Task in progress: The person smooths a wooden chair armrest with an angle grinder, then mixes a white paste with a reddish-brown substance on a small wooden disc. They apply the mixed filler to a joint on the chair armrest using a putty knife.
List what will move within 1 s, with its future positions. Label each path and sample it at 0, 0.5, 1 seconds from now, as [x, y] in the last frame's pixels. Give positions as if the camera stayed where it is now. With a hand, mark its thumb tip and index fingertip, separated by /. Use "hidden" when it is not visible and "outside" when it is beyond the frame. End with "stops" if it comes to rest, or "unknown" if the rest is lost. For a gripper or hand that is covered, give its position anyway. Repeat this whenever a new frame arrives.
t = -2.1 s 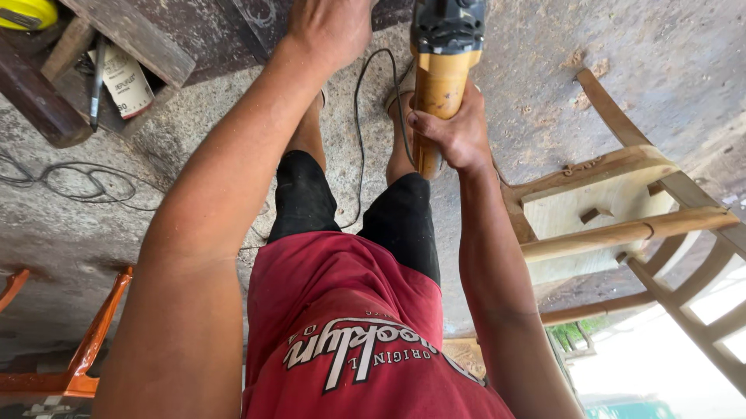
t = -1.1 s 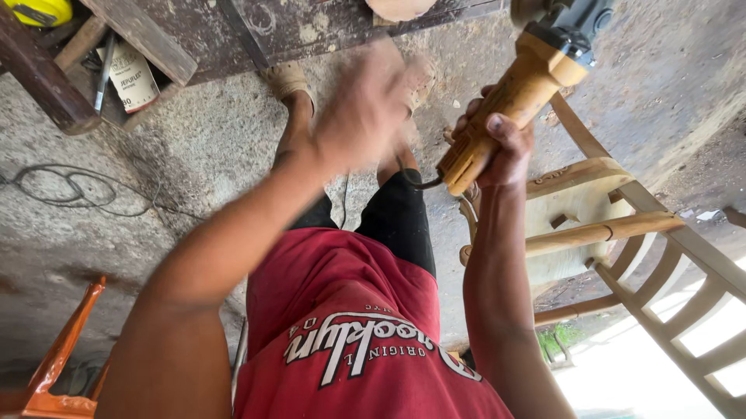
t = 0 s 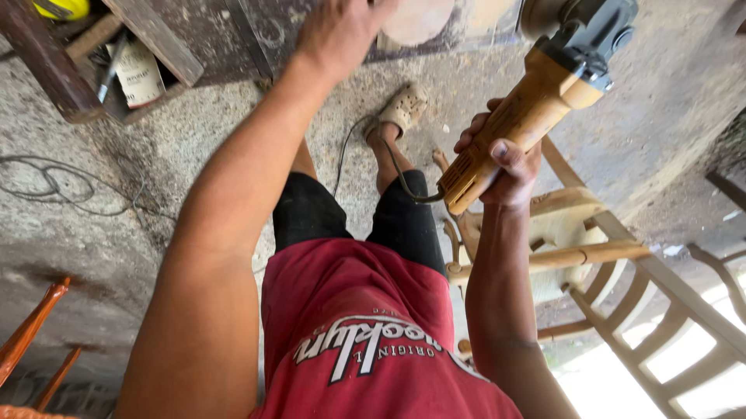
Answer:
yellow angle grinder: [542, 99] [526, 120] [507, 104]
right hand: [499, 147]/[496, 101] [497, 161]/[492, 122] [482, 138]/[472, 106]

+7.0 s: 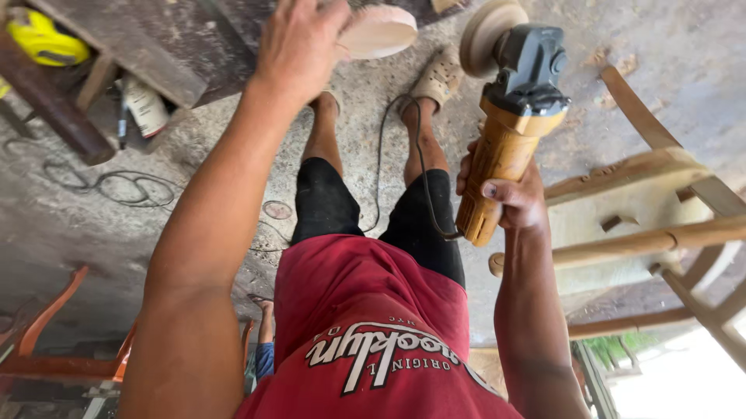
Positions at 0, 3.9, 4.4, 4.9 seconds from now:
yellow angle grinder: [513, 130] [474, 102] [501, 107] [529, 126]
round wooden disc with handle: [377, 33] hidden hidden outside
right hand: [488, 190]/[475, 143] [474, 158]/[450, 114] [484, 158]/[443, 126] [511, 166]/[478, 125]

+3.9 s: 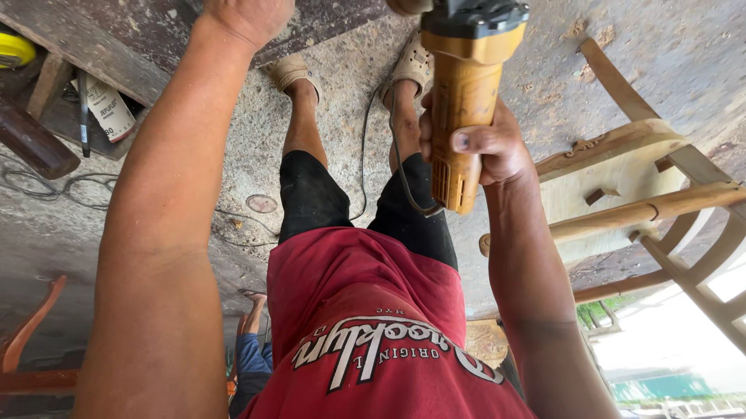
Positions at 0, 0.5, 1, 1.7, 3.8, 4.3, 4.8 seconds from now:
yellow angle grinder: [466, 87] [494, 91] [523, 109] [584, 25] outside outside hidden
metal putty knife: hidden hidden hidden [178, 0] [178, 0] outside [266, 60]
right hand: [460, 142]/[431, 96] [469, 141]/[425, 110] [497, 148]/[461, 107] [522, 86]/[527, 24] [289, 5]/outside [214, 30]/outside [297, 85]/[289, 58]

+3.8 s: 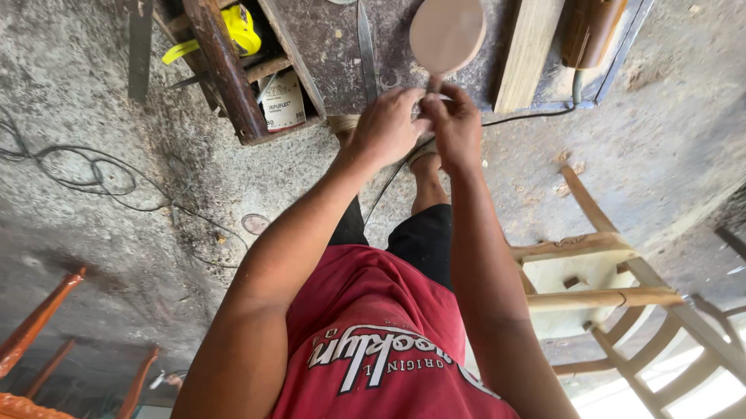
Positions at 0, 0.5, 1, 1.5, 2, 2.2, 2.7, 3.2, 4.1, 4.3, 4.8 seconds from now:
round wooden disc with handle: [448, 34] [448, 34] [448, 34] [448, 34] [448, 34] [448, 34] [448, 34] [448, 34] hidden hidden [466, 82]
metal putty knife: [367, 54] [374, 58] [393, 117] [453, 144] [464, 140] [468, 139] [442, 143] [453, 142] [450, 129] [459, 115] [433, 78]
open can with yellow label: hidden hidden [379, 42] [421, 98] [441, 113] [448, 112] [449, 117] [433, 105] [421, 96] [399, 63] [414, 34]
right hand: [424, 88]/[432, 75] [360, 84]/[383, 63] [394, 139]/[399, 119] [473, 171]/[471, 159] [451, 149]/[456, 139] [474, 153]/[469, 146] [454, 150]/[459, 141] [447, 166]/[458, 151] [445, 148]/[446, 129] [429, 130]/[457, 94] [424, 91]/[425, 67]

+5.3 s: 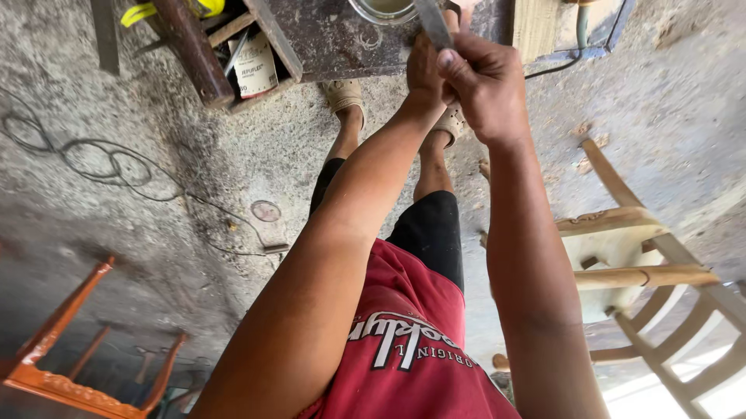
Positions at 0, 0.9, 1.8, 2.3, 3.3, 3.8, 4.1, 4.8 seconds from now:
round wooden disc with handle: [462, 9] [485, 166] [538, 384] outside outside outside outside outside
metal putty knife: [434, 23] [461, 160] [495, 345] [519, 386] outside [515, 413] [506, 406] outside
left hand: [471, 7]/[458, 17] [402, 168]/[398, 172] [462, 322]/[455, 321] [490, 369]/[482, 366] [542, 386]/[527, 389] [523, 400]/[511, 401] [522, 394]/[507, 397] outside
right hand: [428, 32]/[417, 23] [472, 190]/[469, 172] [472, 356]/[499, 350] [501, 396]/[523, 391] outside outside/[507, 412] outside/[501, 407] outside

